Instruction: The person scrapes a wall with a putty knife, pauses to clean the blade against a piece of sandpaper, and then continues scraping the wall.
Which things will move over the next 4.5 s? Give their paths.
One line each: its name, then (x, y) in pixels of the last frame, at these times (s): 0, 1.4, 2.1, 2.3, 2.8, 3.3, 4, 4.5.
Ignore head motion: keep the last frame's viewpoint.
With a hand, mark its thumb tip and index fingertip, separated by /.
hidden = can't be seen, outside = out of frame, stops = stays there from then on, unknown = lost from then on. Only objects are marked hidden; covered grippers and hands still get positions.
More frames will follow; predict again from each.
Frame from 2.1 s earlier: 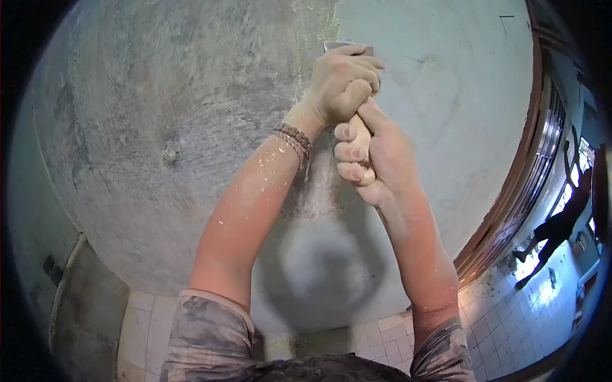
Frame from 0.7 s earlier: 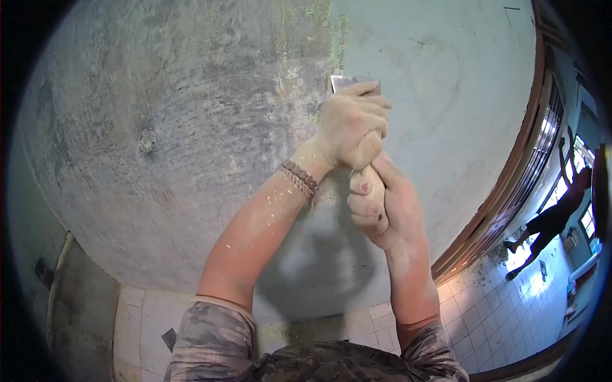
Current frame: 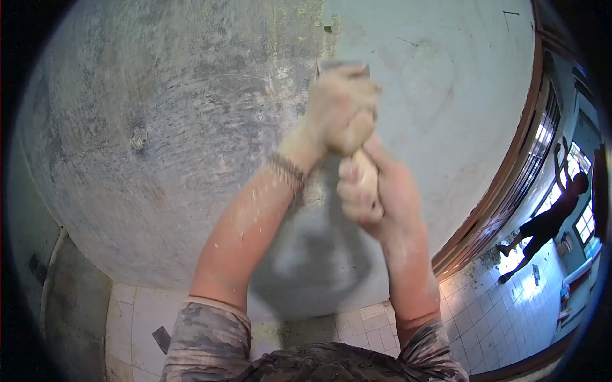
putty knife with wooden handle: (355, 138) (378, 74) (376, 63) (382, 30) (373, 57) (376, 39) (380, 30) (370, 33)
left hand: (368, 116)/(365, 119) (382, 52)/(375, 59) (378, 34)/(368, 39) (385, 12)/(378, 14) (382, 28)/(372, 26) (379, 14)/(372, 22) (387, 9)/(377, 18) (379, 9)/(372, 11)
right hand: (368, 135)/(354, 144) (388, 61)/(376, 70) (383, 55)/(374, 57) (386, 23)/(378, 25) (382, 43)/(371, 52) (382, 21)/(364, 25) (386, 16)/(371, 24) (373, 11)/(359, 24)

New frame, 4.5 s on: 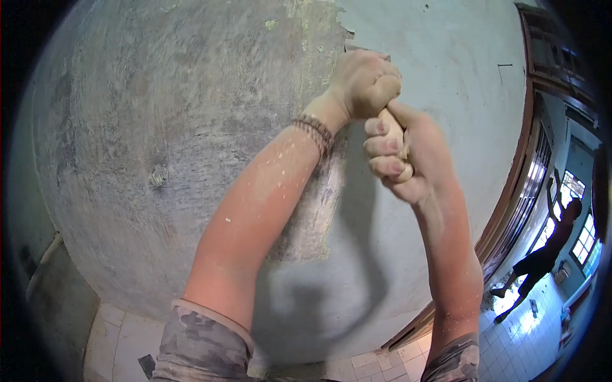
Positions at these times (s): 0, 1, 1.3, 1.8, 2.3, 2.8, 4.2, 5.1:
putty knife with wooden handle: (383, 112) (386, 58) (381, 56) (381, 11) (380, 49) (396, 27) (325, 334) outside
left hand: (392, 86)/(386, 86) (392, 39)/(388, 41) (388, 41)/(381, 42) (381, 3)/(370, 0) (384, 33)/(380, 33) (392, 16)/(391, 18) (330, 320)/(325, 315) outside
right hand: (390, 95)/(379, 109) (389, 47)/(376, 54) (389, 41)/(372, 50) outside/(377, 5) (384, 37)/(371, 49) (397, 13)/(396, 25) (329, 330)/(321, 336) outside

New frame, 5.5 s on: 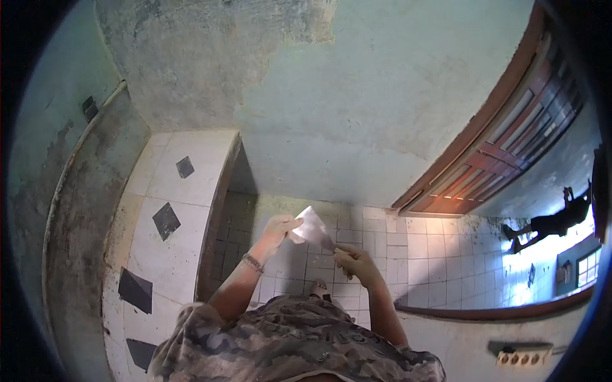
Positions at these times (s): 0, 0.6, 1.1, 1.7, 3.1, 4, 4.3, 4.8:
putty knife with wooden handle: (323, 239) (252, 227) (264, 145) (227, 140) (215, 171) (212, 187) (216, 188) (220, 191)
dark square sandpaper sheet: (166, 221) (166, 221) (166, 221) (162, 218) (196, 185) (199, 192) stops
left hand: (298, 220)/(298, 228) (223, 211)/(234, 206) (240, 130)/(241, 127) (173, 193)/(166, 194) (193, 186)/(186, 179) (191, 200)/(187, 187) stops
right hand: (338, 256)/(336, 247) (273, 249)/(276, 237) (270, 159)/(266, 160) (231, 143)/(234, 152) (221, 168)/(217, 164) (220, 182)/(214, 182) (223, 184)/(216, 183) (221, 191)/(229, 194)

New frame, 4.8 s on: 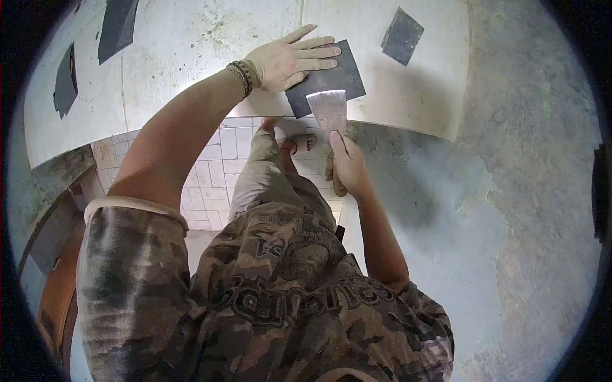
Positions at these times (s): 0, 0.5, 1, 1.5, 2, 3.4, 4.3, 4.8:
putty knife with wooden handle: (333, 129) (327, 113) (326, 111) (329, 133) (333, 116) (334, 121) (320, 127) (339, 122)
left hand: (301, 73)/(337, 64) (313, 71)/(339, 63) stops
right hand: (331, 138)/(328, 148) (328, 120)/(326, 141) (326, 125)/(326, 149) (330, 139)/(328, 152) (335, 125)/(333, 142) (329, 133)/(333, 152) (326, 137)/(325, 148) (340, 127)/(337, 146)

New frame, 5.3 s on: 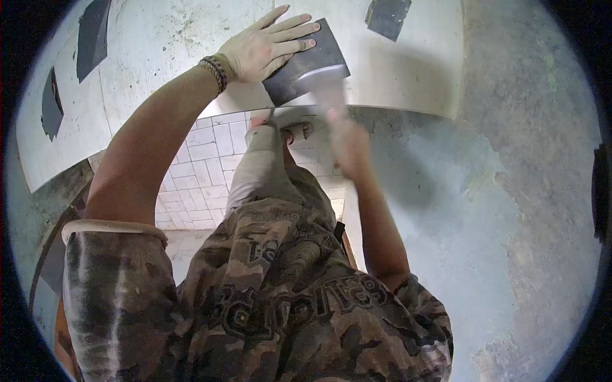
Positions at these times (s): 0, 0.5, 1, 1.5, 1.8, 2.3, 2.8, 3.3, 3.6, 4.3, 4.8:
putty knife with wooden handle: (331, 102) (309, 127) (321, 104) (316, 112) (315, 114) (317, 105) (317, 107) (314, 126) (315, 115) (319, 120) (332, 90)
dark square sandpaper sheet: (306, 61) (304, 63) (295, 69) stops
left hand: (285, 54)/(313, 40) (287, 59)/(309, 42) (278, 71)/(289, 48) (275, 66)/(288, 45) stops
right hand: (335, 112)/(334, 127) (314, 132)/(315, 140) (322, 113)/(317, 127) (317, 122)/(318, 131) (321, 119)/(320, 128) (320, 119)/(318, 126) (321, 112)/(323, 124) (309, 131)/(316, 130) (319, 122)/(320, 127) (320, 119)/(324, 123) (334, 103)/(330, 107)

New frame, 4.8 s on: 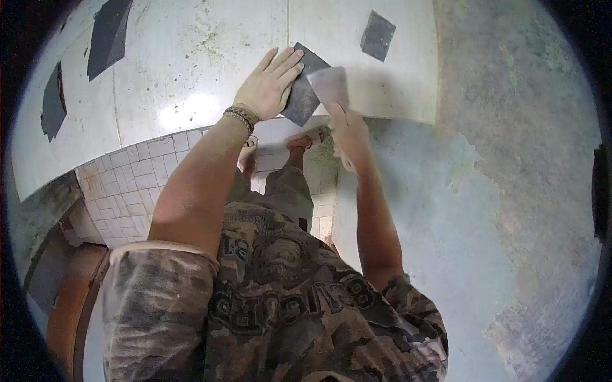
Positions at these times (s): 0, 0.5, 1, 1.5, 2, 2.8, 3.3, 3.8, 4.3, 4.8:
putty knife with wooden handle: (336, 102) (321, 120) (322, 112) (320, 126) (323, 104) (319, 129) (322, 112) (330, 105) (313, 131) (317, 128)
right hand: (338, 113)/(333, 117) (316, 134)/(325, 113) (317, 123)/(328, 99) (312, 137)/(324, 113) (315, 129)/(325, 105) (313, 140)/(323, 117) (317, 133)/(328, 110) (321, 135)/(332, 110) (318, 145)/(318, 122) (322, 141)/(326, 119)

